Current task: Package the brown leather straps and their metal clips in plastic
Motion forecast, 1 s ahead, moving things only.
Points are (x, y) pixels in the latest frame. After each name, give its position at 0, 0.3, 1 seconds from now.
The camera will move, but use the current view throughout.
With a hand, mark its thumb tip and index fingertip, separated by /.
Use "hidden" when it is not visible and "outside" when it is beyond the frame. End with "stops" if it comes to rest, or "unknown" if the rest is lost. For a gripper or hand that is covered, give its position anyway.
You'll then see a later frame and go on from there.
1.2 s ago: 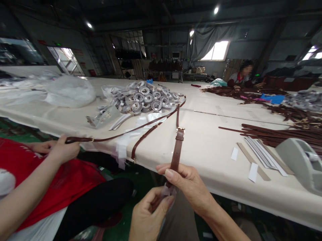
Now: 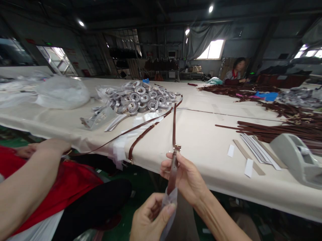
left hand: (174, 204)/(173, 205) (173, 196)/(170, 192) (178, 199)/(174, 196)
right hand: (178, 154)/(169, 156) (165, 169)/(160, 170) (166, 163)/(161, 173)

